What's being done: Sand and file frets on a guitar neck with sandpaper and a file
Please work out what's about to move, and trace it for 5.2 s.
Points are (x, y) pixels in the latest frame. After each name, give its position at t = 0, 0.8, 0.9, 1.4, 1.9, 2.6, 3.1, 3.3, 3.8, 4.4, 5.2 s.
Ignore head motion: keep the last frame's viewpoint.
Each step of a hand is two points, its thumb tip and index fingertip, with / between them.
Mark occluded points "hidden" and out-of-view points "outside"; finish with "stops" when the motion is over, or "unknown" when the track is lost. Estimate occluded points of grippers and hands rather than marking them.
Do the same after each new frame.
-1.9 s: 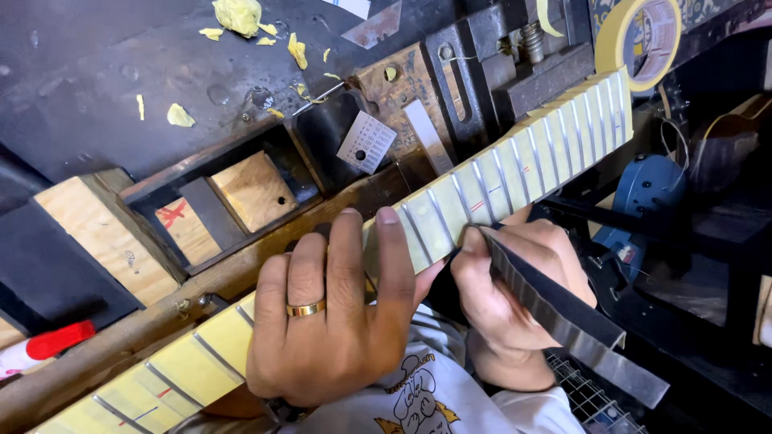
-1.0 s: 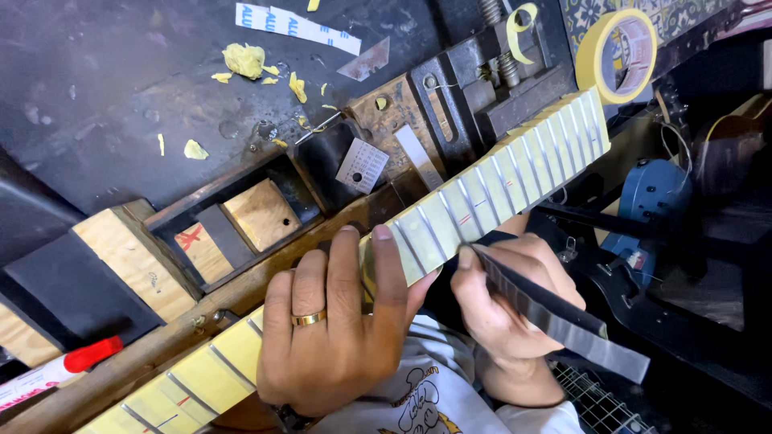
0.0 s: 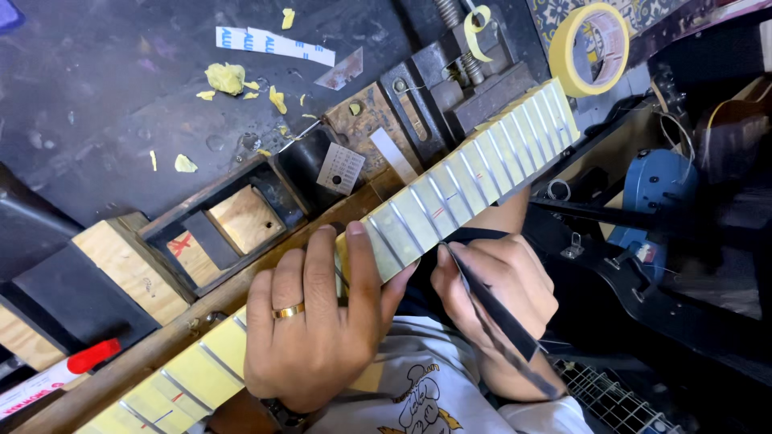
folded dark sandpaper strip: (501, 316) (508, 296) (520, 300) (541, 315) (578, 332) (653, 335) (686, 347) (676, 347) (635, 328) (662, 102) (539, 53)
left hand: (414, 273)/(356, 227) (414, 276)/(354, 231) (416, 273)/(354, 230) (424, 279)/(362, 238) (418, 292)/(378, 263) (541, 393)/(527, 354) (554, 402)/(524, 379) (547, 393)/(532, 364) (533, 379)/(521, 358) (481, 377)/(468, 369) (438, 262)/(390, 218)
right hand: (442, 252)/(452, 248) (431, 233)/(445, 238) (440, 235)/(453, 247) (467, 270)/(479, 280) (499, 290)/(495, 279) (560, 304)/(545, 293) (583, 316)/(559, 310) (574, 316)/(554, 313) (539, 311)/(527, 309) (586, 126)/(599, 154) (547, 84)/(563, 106)

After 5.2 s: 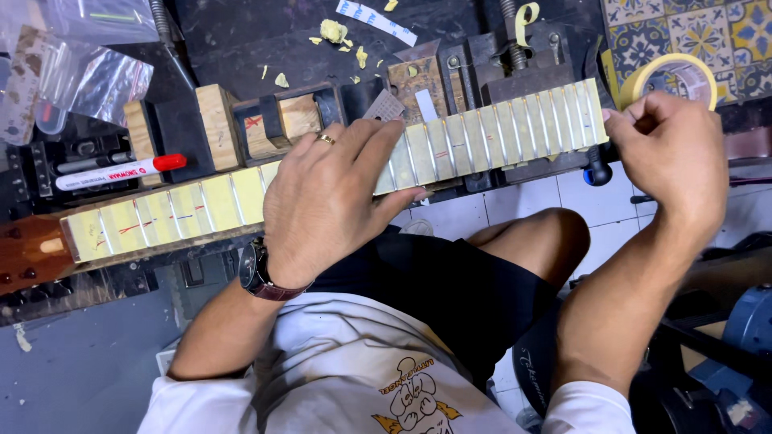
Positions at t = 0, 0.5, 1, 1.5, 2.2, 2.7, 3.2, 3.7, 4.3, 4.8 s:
file with black and blue handle: (597, 166) (608, 152) (619, 136) (579, 248) (469, 297) (457, 289) (435, 260) (424, 203) (420, 227) (435, 251)
left hand: (428, 192)/(396, 128) (421, 191)/(397, 127) (397, 221)/(406, 191) (364, 200)/(350, 158) (375, 196)/(360, 164) (365, 188)/(398, 177) (381, 182)/(404, 165) (358, 175)/(384, 158) (341, 167)/(379, 146) (342, 168)/(367, 150)
right hand: (612, 113)/(624, 138) (585, 156)/(604, 141) (619, 172)/(639, 154) (568, 311)/(595, 236) (471, 342)/(480, 274) (448, 324)/(465, 271) (429, 301)/(434, 264) (420, 260)/(420, 206) (414, 266)/(416, 225) (422, 283)/(442, 258)

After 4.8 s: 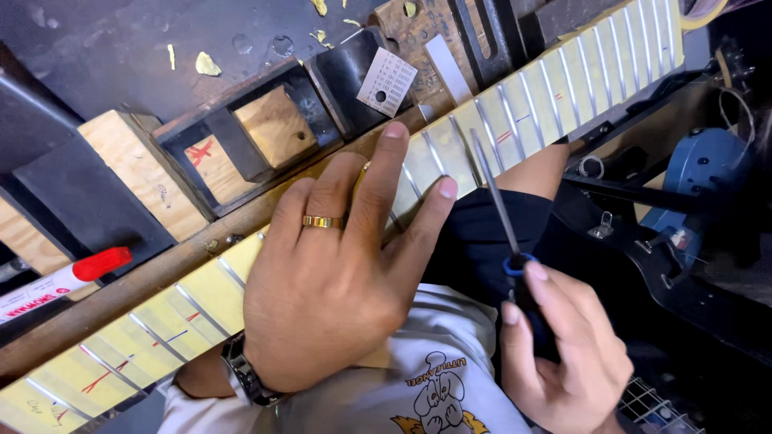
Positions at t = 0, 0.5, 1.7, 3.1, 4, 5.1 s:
file with black and blue handle: (517, 259) (491, 218) (551, 248) (542, 180) (550, 192) (535, 163)
left hand: (417, 222)/(442, 185) (430, 211)/(467, 167) (412, 214)/(440, 171) (459, 207)/(449, 162) (455, 209)/(433, 145) (277, 330)/(255, 265)
right hand: (515, 301)/(534, 270) (496, 271)/(496, 223) (541, 295)/(572, 251) (469, 200)/(462, 195) (481, 209)/(478, 208) (471, 189)/(479, 192)

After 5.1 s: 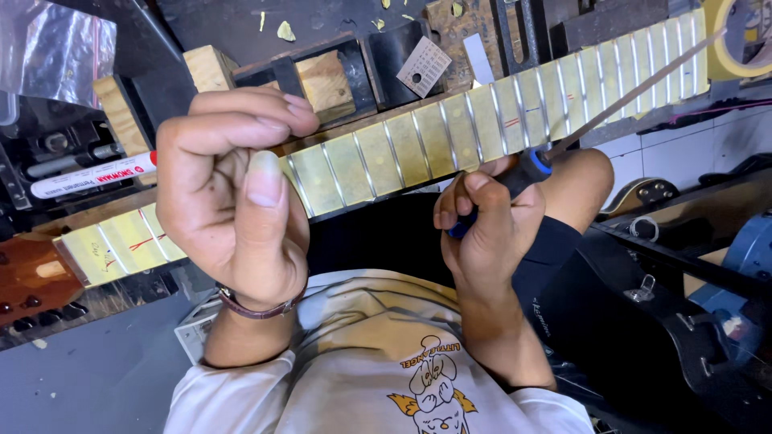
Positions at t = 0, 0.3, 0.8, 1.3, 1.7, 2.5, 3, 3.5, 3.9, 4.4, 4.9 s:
file with black and blue handle: (538, 162) (551, 170) (480, 214) (487, 39) outside outside (527, 196) (546, 181) (548, 178) (547, 186) (605, 221)
strip of yellow masking tape: (461, 133) (461, 133) (451, 118) (449, 83) (436, 59) (450, 63) (479, 104) (476, 130) (469, 137) (470, 145) (467, 134)
left hand: (265, 165)/(266, 135) (299, 164)/(294, 142) (285, 177)/(293, 147) (291, 171)/(302, 142) (384, 223)/(398, 222) (428, 50)/(449, 3) (459, 41)/(493, 13) (486, 88)/(480, 57) (476, 84)/(460, 79) (473, 85)/(461, 71) (467, 110)/(457, 79)
right hand: (476, 176)/(483, 180) (484, 177)/(497, 178) (453, 194)/(461, 161) (472, 37)/(466, 61) (450, 1)/(466, 10) (455, 35)/(464, 31) (492, 166)/(482, 160) (479, 171)/(495, 173) (480, 172)/(501, 173) (482, 177)/(501, 182) (545, 213)/(558, 206)

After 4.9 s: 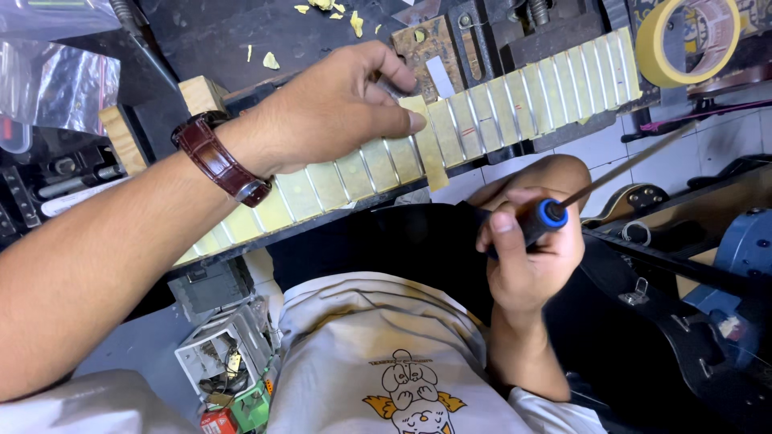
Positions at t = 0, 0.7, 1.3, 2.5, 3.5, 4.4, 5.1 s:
file with black and blue handle: (552, 213) (519, 223) (515, 226) (487, 189) (568, 280) (424, 234) (399, 222)
small flat metal file: hidden hidden hidden hidden (507, 210) (421, 130) (412, 122)
left hand: (423, 121)/(414, 94) (442, 172)/(415, 153) (429, 119)/(372, 130) (425, 119)/(356, 121) (415, 203)/(377, 129) (336, 183)/(308, 141) (340, 186)/(309, 141)
right hand: (500, 209)/(513, 203) (475, 212)/(493, 216) (469, 211)/(480, 214) (433, 170)/(460, 170) (515, 235)/(524, 221) (437, 183)/(433, 148) (414, 180)/(422, 142)

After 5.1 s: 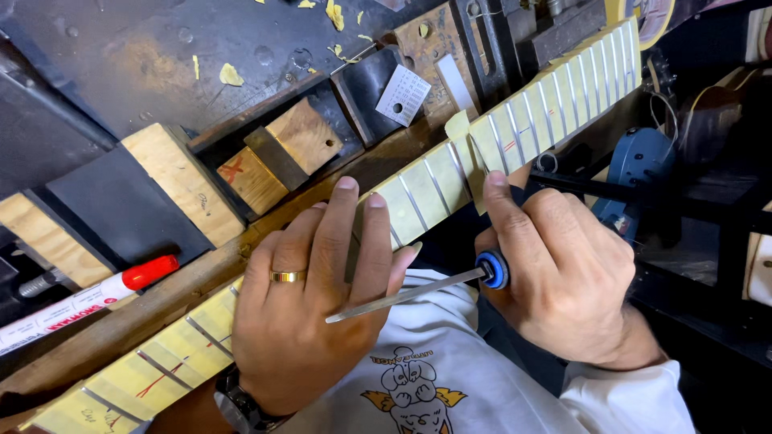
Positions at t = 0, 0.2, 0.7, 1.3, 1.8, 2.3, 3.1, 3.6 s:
file with black and blue handle: (489, 270) (496, 282) (514, 306) (604, 307) (605, 288) (613, 288) (612, 291) (581, 275)
strip of yellow masking tape: (469, 162) (469, 162) (469, 162) (469, 162) (465, 150) (464, 146) (454, 156) (454, 156)
small flat metal file: (479, 156) (486, 168) (502, 198) (549, 232) (548, 227) (556, 233) (559, 240) (527, 229)
left hand: (420, 247)/(378, 204) (424, 247)/(380, 203) (426, 245)/(380, 201) (474, 226)/(425, 180) (509, 196)/(466, 179) (525, 202)/(509, 212) (388, 66)/(412, 63) unknown
right hand: (496, 221)/(491, 176) (503, 226)/(498, 193) (512, 261)/(512, 219) (568, 257)/(565, 235) (568, 245)/(564, 227) (573, 249)/(572, 231) (576, 253)/(571, 240) (541, 247)/(542, 231)

